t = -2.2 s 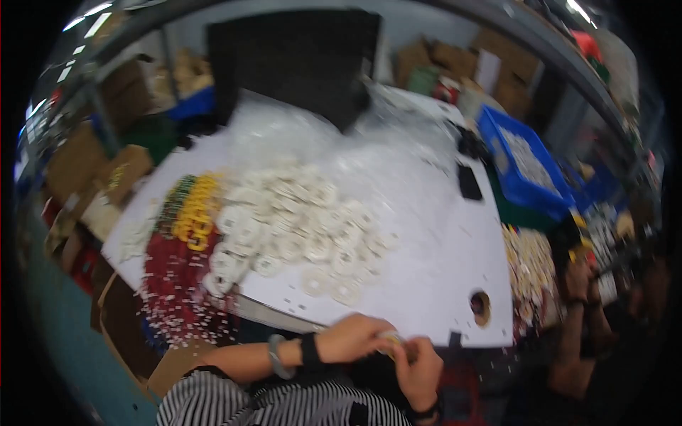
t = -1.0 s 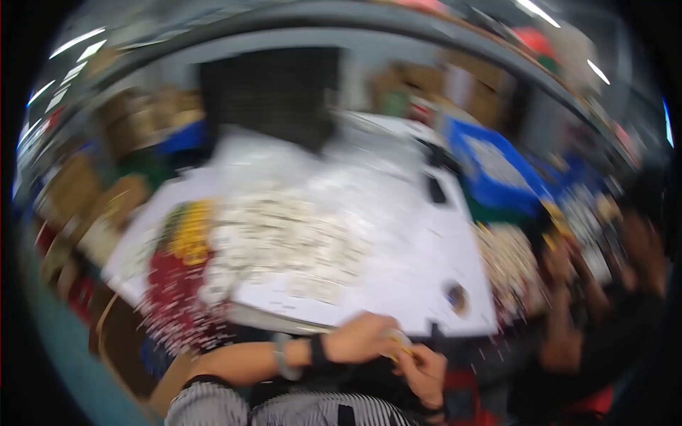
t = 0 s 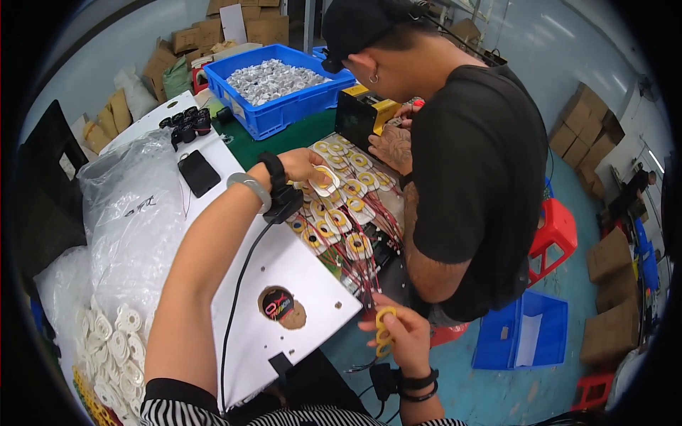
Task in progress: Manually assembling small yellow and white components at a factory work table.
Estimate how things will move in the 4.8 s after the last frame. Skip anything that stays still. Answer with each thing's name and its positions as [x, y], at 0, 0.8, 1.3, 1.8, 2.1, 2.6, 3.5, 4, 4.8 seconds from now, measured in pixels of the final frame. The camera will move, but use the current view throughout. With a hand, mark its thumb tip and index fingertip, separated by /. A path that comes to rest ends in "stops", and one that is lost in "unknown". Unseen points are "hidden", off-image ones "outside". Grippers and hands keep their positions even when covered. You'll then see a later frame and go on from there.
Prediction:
bunch of yellow rings with red wires: [384, 329] [330, 381] [274, 408] [272, 404] [260, 417] [268, 416] [252, 407] [253, 409] [247, 410]
clear plastic ring: hidden hidden [192, 366] [210, 384] [224, 396] [246, 415] stops
left hand: [330, 181]/[330, 175] [230, 279]/[228, 271] [184, 398]/[171, 383] [202, 373]/[199, 358] [239, 415]/[238, 403] [247, 416]/[257, 402] [234, 406]/[247, 393] [241, 414]/[247, 397] [238, 415]/[241, 401]
right hand: [386, 317]/[375, 310] [333, 385]/[323, 378] [277, 413]/[270, 407] [275, 406]/[267, 399] [267, 416]/[256, 408] [272, 419]/[263, 414] [258, 405]/[257, 397] [257, 407]/[257, 397] [256, 409]/[249, 400]

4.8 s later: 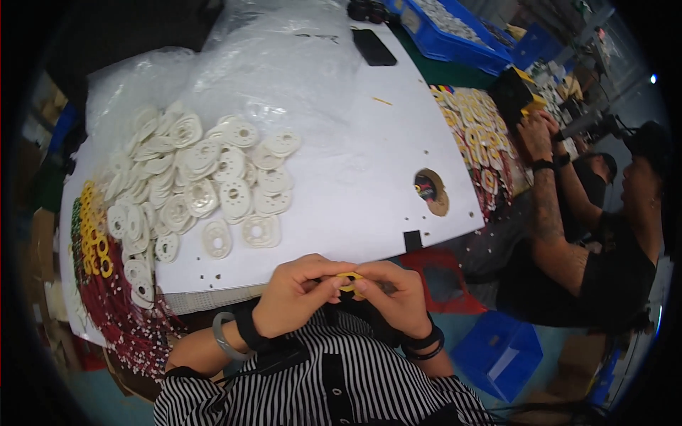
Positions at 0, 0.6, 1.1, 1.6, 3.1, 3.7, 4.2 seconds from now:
bunch of yellow rings with red wires: [348, 281] [335, 280] [340, 280] [353, 273] [460, 269] [469, 258] [428, 266]
white oval plastic plate: [260, 230] [258, 232] [326, 256] [350, 264] [481, 194] [444, 114] [449, 113]
left hand: [338, 284]/[351, 267] [255, 252]/[238, 221] [314, 256]/[317, 235] [338, 257]/[348, 249] [467, 201]/[465, 183] [438, 114]/[436, 102] [409, 115]/[399, 116]
right hand: [357, 283]/[352, 270] [348, 280]/[339, 269] [358, 281]/[349, 266] [364, 275]/[360, 259] [463, 266]/[460, 254] [473, 257]/[466, 252] [432, 264]/[421, 260]

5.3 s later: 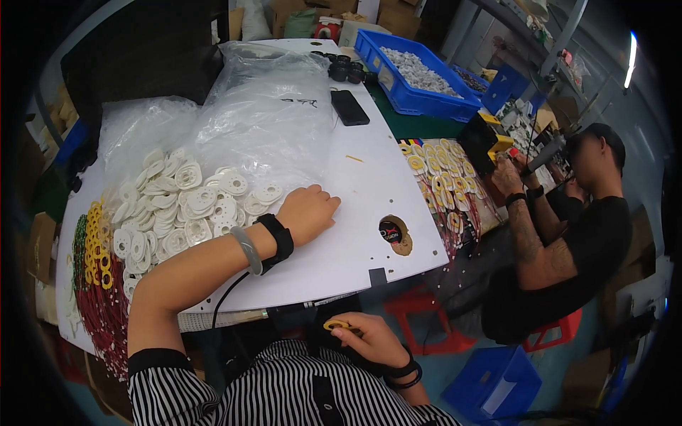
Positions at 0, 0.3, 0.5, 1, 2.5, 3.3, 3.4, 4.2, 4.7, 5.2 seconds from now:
bunch of yellow rings with red wires: [337, 325] [345, 315] [359, 307] [355, 292] hidden hidden hidden hidden [292, 321] [304, 304]
clear plastic ring: hidden [333, 223] [333, 287] hidden hidden hidden hidden hidden hidden [296, 302]
left hand: [329, 221]/[333, 206] [333, 231]/[328, 224] [330, 294]/[322, 283] [334, 303]/[338, 287] [296, 294]/[311, 288] [302, 318]/[317, 308] [302, 318]/[317, 308] [325, 348]/[331, 335] [273, 310]/[295, 309] [288, 291]/[304, 290]
right hand: [335, 331]/[330, 321] [342, 323]/[335, 315] [359, 311]/[345, 307] [349, 301]/[342, 297] [321, 298]/[322, 288] [327, 312]/[325, 301] [327, 313]/[325, 301] [333, 329]/[328, 315] [304, 320]/[299, 307] [313, 305]/[309, 295]

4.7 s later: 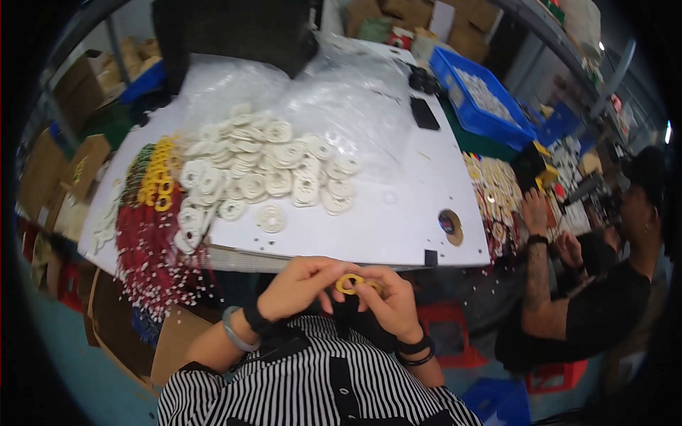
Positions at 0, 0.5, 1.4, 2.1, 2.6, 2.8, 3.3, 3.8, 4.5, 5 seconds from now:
bunch of yellow rings with red wires: [351, 284] [365, 273] [370, 268] [372, 271] [370, 273] [368, 274] [364, 273] stops
left hand: [342, 266]/[357, 273] [355, 256]/[367, 261] [361, 268]/[370, 253] [356, 254]/[370, 258] [358, 267]/[368, 258] [356, 265]/[364, 256] [350, 254]/[366, 259] [353, 259]/[364, 259] [358, 267]/[366, 257] [286, 243]/[281, 216]
right hand: [361, 287]/[358, 274] [371, 276]/[370, 267] [373, 269]/[372, 263] [379, 275]/[380, 262] [373, 274]/[376, 262] [371, 275]/[374, 261] [370, 277]/[370, 267] stops

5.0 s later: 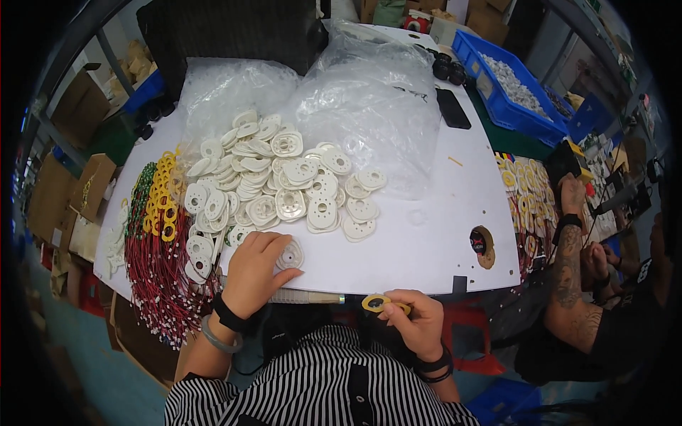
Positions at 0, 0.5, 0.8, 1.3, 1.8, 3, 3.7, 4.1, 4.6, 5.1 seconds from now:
bunch of yellow rings with red wires: [378, 304] [380, 307] [387, 310] [391, 301] [392, 303] [498, 318] [474, 320] [445, 312] [411, 312] [424, 305]
white oval plastic plate: [288, 255] [333, 281] [379, 294] [388, 291] [385, 295] [522, 209] [507, 186] hidden hidden hidden
clear plastic ring: [417, 217] [417, 217] [417, 217] [417, 217] [417, 217] [417, 217] [417, 217] [417, 217] [419, 212] [421, 260]
left hand: [295, 270]/[287, 240] [318, 286]/[323, 278] [369, 290]/[377, 277] [375, 284]/[387, 280] [380, 303]/[386, 286] [525, 203]/[518, 204] [513, 185]/[512, 178] [354, 216]/[356, 209] [409, 228]/[414, 217] [415, 260]/[417, 255]
right hand: [388, 306]/[387, 295] [392, 308]/[386, 293] [397, 315]/[394, 300] [399, 306]/[398, 291] [393, 306]/[396, 292] [504, 317]/[502, 316] [477, 318]/[477, 315] [447, 310]/[443, 304] [418, 312]/[413, 299] [431, 309]/[435, 298]

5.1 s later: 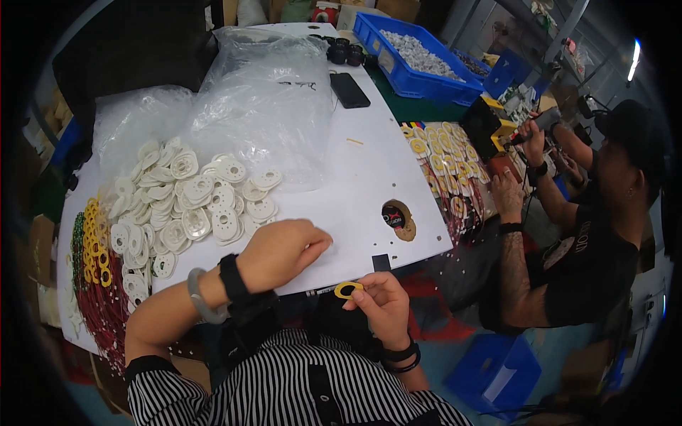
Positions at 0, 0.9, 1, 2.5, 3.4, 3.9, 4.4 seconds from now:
bunch of yellow rings with red wires: [347, 290] [332, 300] [331, 299] hidden hidden hidden hidden
clear plastic ring: [327, 247] [336, 290] [334, 289] hidden hidden hidden hidden
left hand: [322, 248]/[324, 242] [323, 286]/[335, 282] [322, 286]/[334, 282] [333, 287]/[339, 291] [351, 283]/[358, 283] [343, 282]/[348, 275] [338, 323]/[347, 311]
right hand: [356, 293]/[357, 281] [345, 301]/[345, 292] [343, 300]/[344, 290] [337, 304]/[347, 271] [373, 326]/[379, 315] [370, 327]/[370, 313] [352, 327]/[354, 315]

